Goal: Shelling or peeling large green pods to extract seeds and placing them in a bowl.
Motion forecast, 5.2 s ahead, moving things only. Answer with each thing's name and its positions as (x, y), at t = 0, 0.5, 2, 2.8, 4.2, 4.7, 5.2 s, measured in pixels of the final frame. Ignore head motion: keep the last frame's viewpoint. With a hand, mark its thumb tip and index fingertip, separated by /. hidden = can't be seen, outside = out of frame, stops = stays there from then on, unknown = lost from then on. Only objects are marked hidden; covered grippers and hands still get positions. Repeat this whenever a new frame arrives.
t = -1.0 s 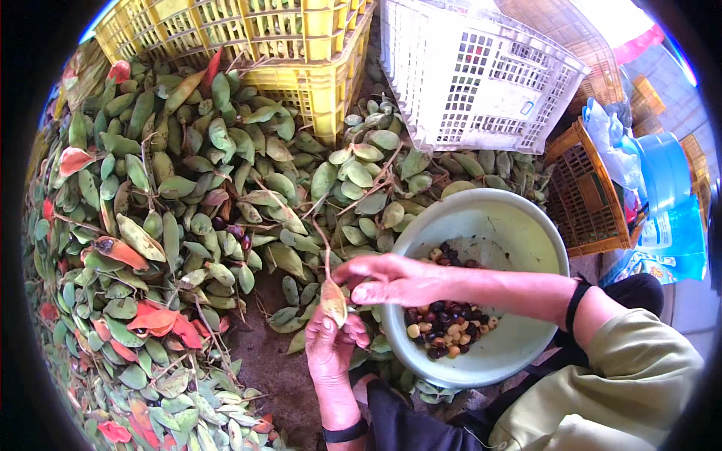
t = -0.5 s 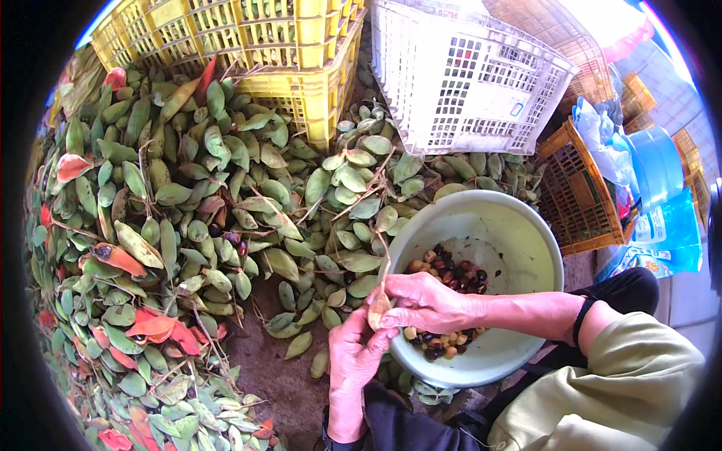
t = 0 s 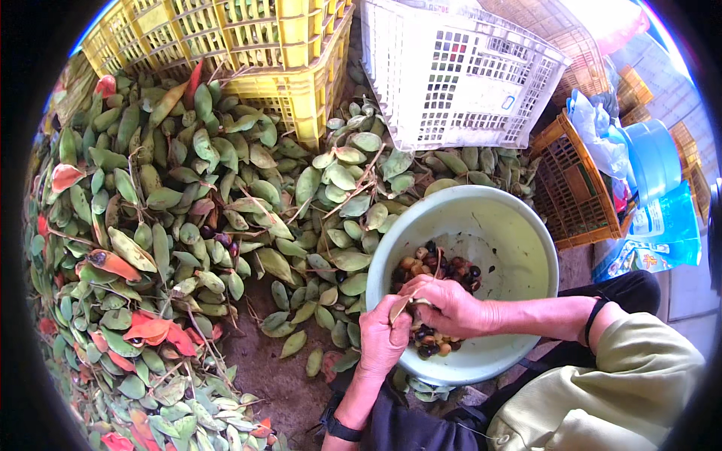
yellowish pod with stem: (399, 309) (433, 255) hidden hidden hidden hidden hidden
green pod with curved stem: hidden hidden (344, 293) (403, 295) hidden hidden hidden
green pod with long stem: (290, 248) (290, 248) (290, 248) (290, 248) (306, 237) (358, 274) (379, 278)
left hand: (415, 310)/(407, 302) (409, 312)/(407, 296) (372, 313)/(367, 294) (415, 301)/(412, 284) (318, 252)/(322, 261) (375, 298)/(360, 283) (392, 306)/(385, 288)
right hand: (421, 309)/(407, 300) (446, 245)/(432, 232) (353, 299)/(336, 289) (410, 299)/(399, 283) (443, 135)/(435, 124) (360, 281)/(352, 270) (379, 299)/(374, 281)

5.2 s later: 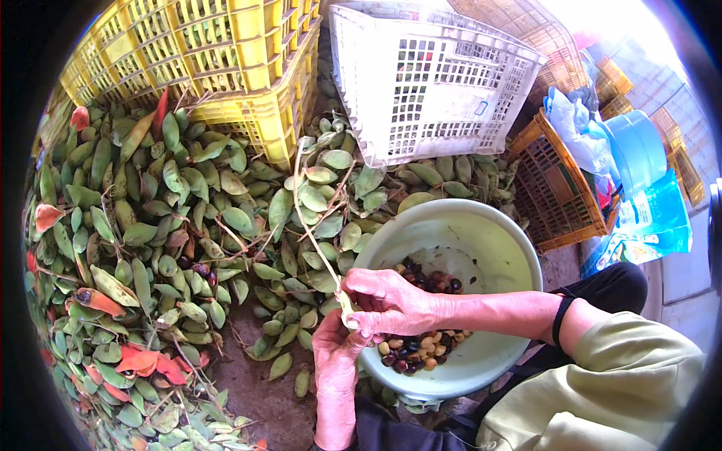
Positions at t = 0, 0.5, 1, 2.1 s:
green pod with long stem: (346, 309) (404, 275) hidden hidden
plump green pod with stem: (280, 209) (280, 209) (280, 209) (341, 287)
left hand: (366, 330)/(360, 311) (358, 313)/(346, 299) (280, 227)/(270, 207) (373, 325)/(349, 288)
right hand: (351, 326)/(347, 307) (403, 276)/(393, 262) (380, 204)/(375, 174) (346, 309)/(331, 289)

